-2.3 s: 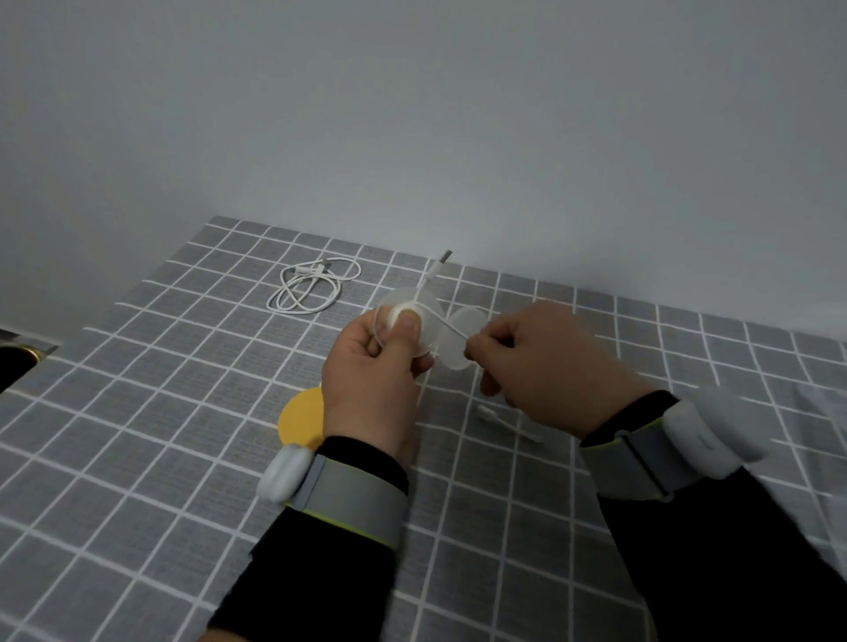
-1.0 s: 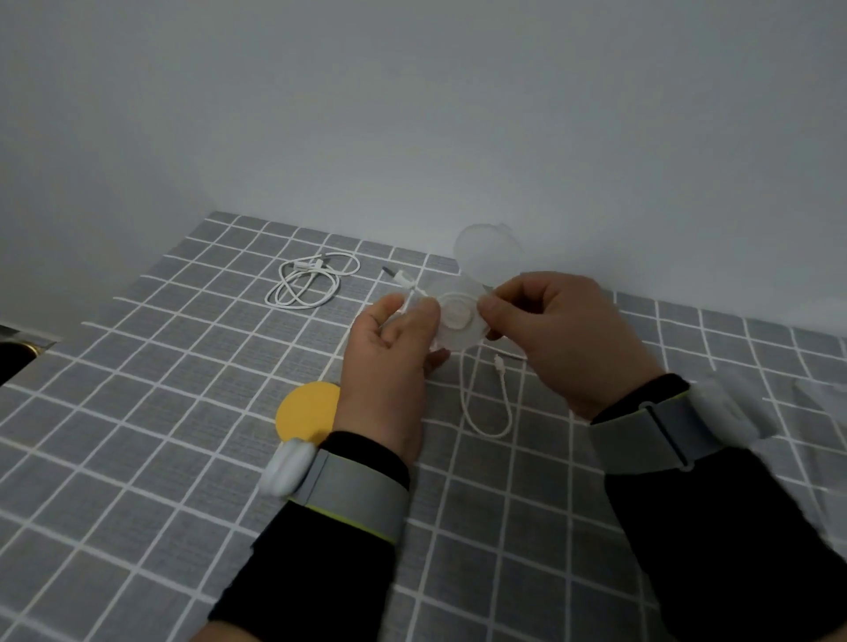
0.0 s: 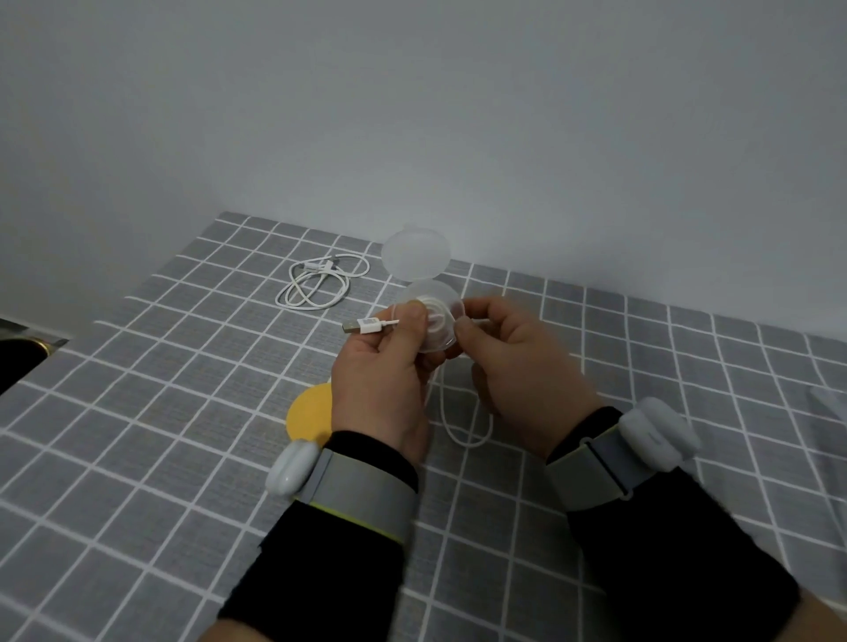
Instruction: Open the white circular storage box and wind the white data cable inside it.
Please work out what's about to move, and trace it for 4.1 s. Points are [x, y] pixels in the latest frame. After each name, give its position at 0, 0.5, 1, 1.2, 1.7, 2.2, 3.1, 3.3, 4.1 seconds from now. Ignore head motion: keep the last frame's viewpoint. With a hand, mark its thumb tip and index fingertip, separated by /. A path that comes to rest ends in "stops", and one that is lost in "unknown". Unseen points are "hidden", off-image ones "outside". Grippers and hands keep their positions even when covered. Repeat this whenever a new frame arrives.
translucent white round box with hinged lid: [431, 311] [438, 307] [496, 319] [484, 328] [456, 314] [436, 304] [494, 324] [504, 346] [483, 330]
white USB data cable: [435, 320] [441, 317] [495, 331] [488, 331] [468, 316] [444, 305] [501, 338] [512, 353] [494, 333]
left hand: [418, 307]/[433, 304] [424, 306]/[434, 305] [472, 305]/[473, 317] [504, 329]/[501, 340] [458, 316]/[467, 329] [441, 304]/[452, 308] [462, 289]/[394, 278] [512, 334]/[495, 315] [490, 326]/[482, 339]
right hand: [456, 315]/[447, 312] [454, 306]/[453, 319] [508, 306]/[510, 326] [500, 312]/[502, 323] [489, 295]/[480, 291] [461, 296]/[450, 308] [504, 299]/[503, 316] [506, 317]/[500, 329] [506, 300]/[498, 300]

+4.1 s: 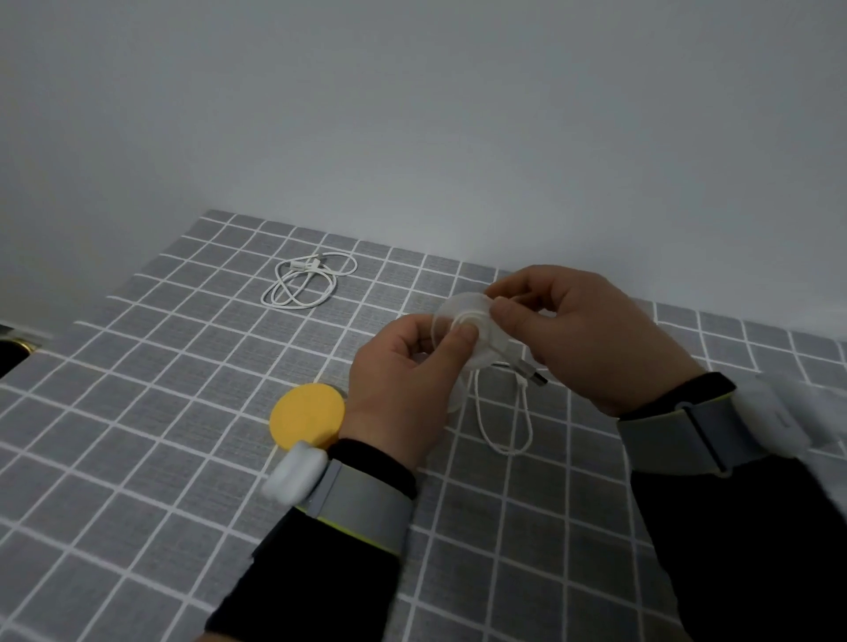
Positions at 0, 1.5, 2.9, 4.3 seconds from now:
translucent white round box with hinged lid: [468, 328] [460, 329] [451, 339] [432, 307]
white USB data cable: [479, 331] [468, 321] [456, 319] [432, 312]
left hand: [475, 323]/[467, 337] [464, 327]/[463, 316] [452, 322]/[451, 307] [416, 308]/[424, 301]
right hand: [492, 297]/[483, 297] [492, 300]/[500, 298] [467, 305]/[476, 281] [447, 301]/[441, 310]

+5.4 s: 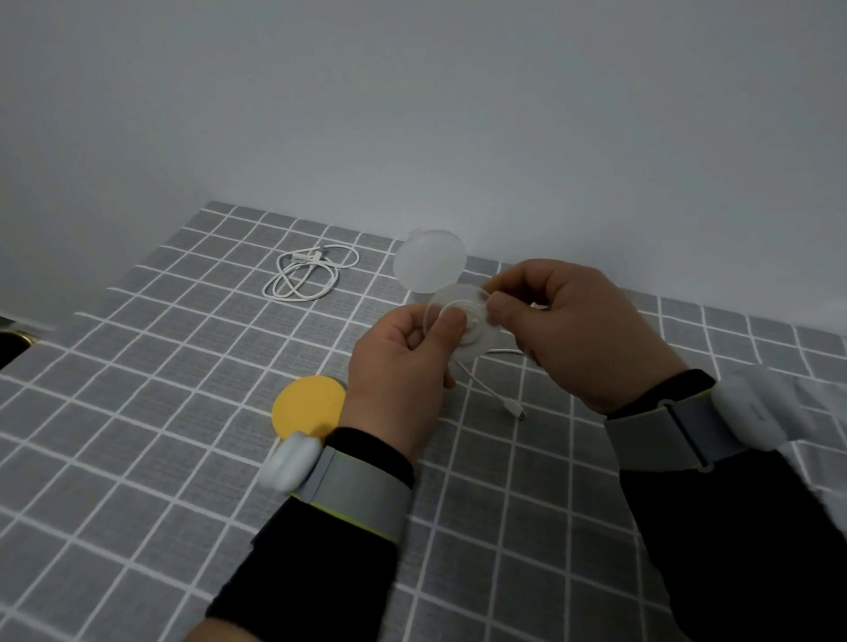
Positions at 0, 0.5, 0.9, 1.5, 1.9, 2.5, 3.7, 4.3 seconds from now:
translucent white round box with hinged lid: [462, 319] [433, 304] [442, 302] [494, 357] [488, 367] [512, 349] [482, 329] [466, 321]
white USB data cable: [470, 322] [441, 311] [443, 308] [497, 374] [496, 348] [516, 344] [487, 335] [465, 326]
left hand: [453, 309]/[458, 322] [422, 299]/[435, 309] [417, 298]/[443, 313] [487, 321]/[472, 275] [474, 324]/[486, 335] [510, 342]/[503, 336] [467, 318]/[479, 323] [453, 306]/[466, 321]
right hand: [487, 294]/[479, 293] [463, 307]/[455, 304] [445, 301]/[466, 299] [484, 343]/[496, 305] [469, 348]/[487, 302] [501, 324]/[515, 291] [488, 307]/[496, 297] [454, 343]/[452, 290]

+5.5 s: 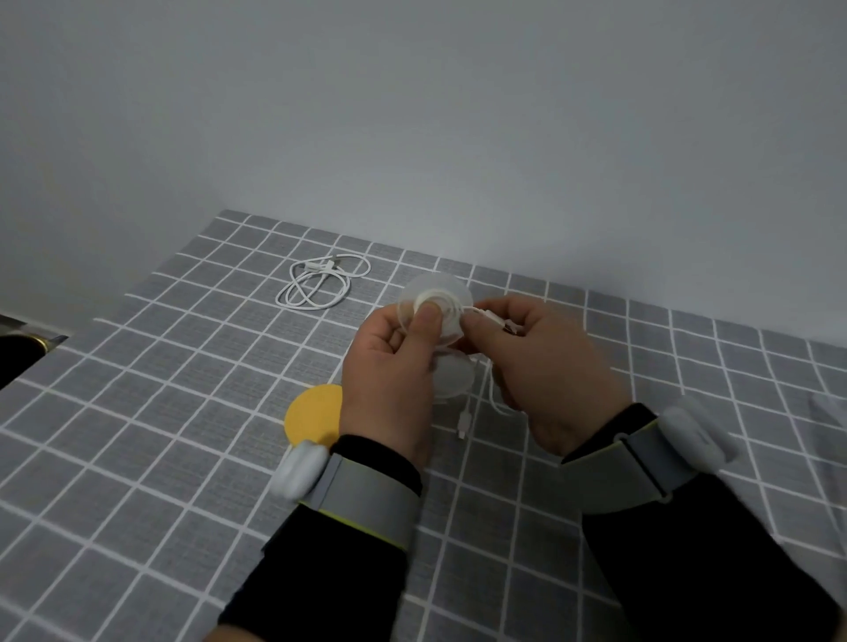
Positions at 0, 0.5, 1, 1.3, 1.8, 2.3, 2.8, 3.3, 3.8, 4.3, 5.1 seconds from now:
translucent white round box with hinged lid: [435, 307] [456, 306] [496, 361] [468, 343] [441, 334] [438, 325] [477, 344] [457, 345] [438, 341] [429, 327] [417, 325]
white USB data cable: [445, 310] [464, 308] [511, 343] [483, 325] [454, 310] [447, 310] [480, 334] [463, 334] [443, 331] [433, 325] [421, 319]
left hand: [430, 307]/[438, 309] [448, 313]/[459, 316] [502, 348]/[505, 350] [486, 324]/[487, 329] [452, 312]/[455, 318] [439, 307]/[446, 314] [469, 329]/[474, 317] [451, 319]/[459, 322] [425, 314]/[438, 323] [413, 307]/[431, 312] [397, 302]/[422, 303]
right hand: [466, 312]/[464, 318] [482, 301]/[484, 306] [516, 335]/[519, 342] [492, 315]/[504, 289] [471, 305]/[500, 322] [475, 305]/[491, 333] [505, 318]/[535, 342] [489, 308]/[536, 280] [475, 312]/[518, 319] [460, 319]/[472, 369] [426, 323]/[418, 368]

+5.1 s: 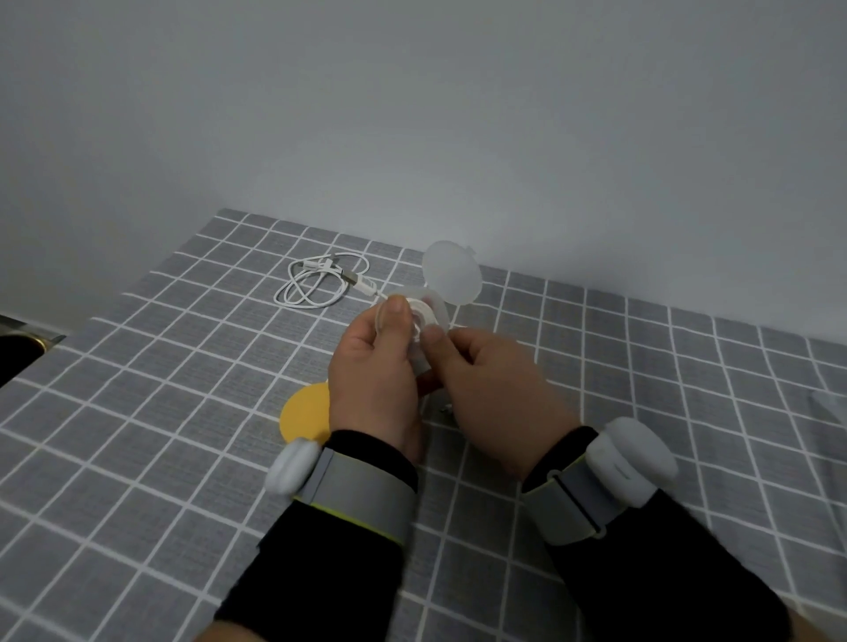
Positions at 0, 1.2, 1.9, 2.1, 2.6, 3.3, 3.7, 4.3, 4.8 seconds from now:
translucent white round box with hinged lid: [416, 323] [506, 347] [432, 312] [429, 310] [450, 308] [481, 354] [497, 341] [487, 334] [494, 342]
white USB data cable: [420, 316] [509, 345] [440, 312] [436, 310] [453, 308] [481, 354] [501, 341] [486, 333] [498, 338]
left hand: [395, 300]/[421, 301] [496, 329]/[489, 324] [417, 303]/[434, 324] [413, 303]/[430, 321] [435, 291]/[437, 305] [461, 316]/[472, 319] [475, 320]/[479, 313] [456, 319]/[461, 313] [479, 333]/[485, 326]
right hand: [424, 321]/[416, 366] [516, 321]/[551, 369] [465, 314]/[445, 313] [446, 313]/[437, 322] [465, 301]/[465, 314] [481, 332]/[471, 336] [500, 314]/[509, 312] [474, 351]/[470, 304] [485, 358]/[471, 312]

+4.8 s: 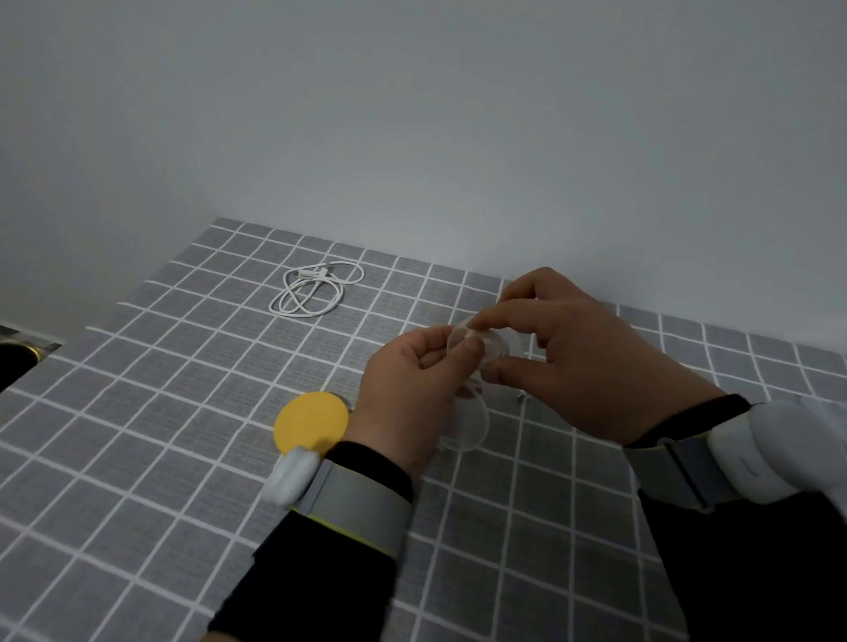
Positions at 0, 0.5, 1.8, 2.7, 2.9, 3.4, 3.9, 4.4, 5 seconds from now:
translucent white round box with hinged lid: [486, 351] [454, 329] [477, 350] [483, 357] [504, 383] [479, 363] [441, 343] [437, 331] [512, 371]
white USB data cable: [490, 347] [461, 327] [485, 338] [486, 344] [502, 362] [476, 353] [440, 339] [436, 331] [510, 370]
left hand: [471, 341]/[477, 335] [443, 321]/[435, 310] [478, 339]/[478, 332] [476, 333]/[461, 306] [498, 360]/[497, 346] [462, 337]/[472, 345] [417, 320]/[432, 327] [412, 320]/[429, 316] [489, 343]/[485, 336]
right hand: [477, 366]/[463, 321] [495, 306]/[489, 283] [490, 323]/[503, 301] [486, 330]/[494, 334] [498, 355]/[505, 356] [479, 328]/[491, 275] [461, 318]/[486, 336] [447, 324]/[444, 331] [511, 347]/[513, 355]

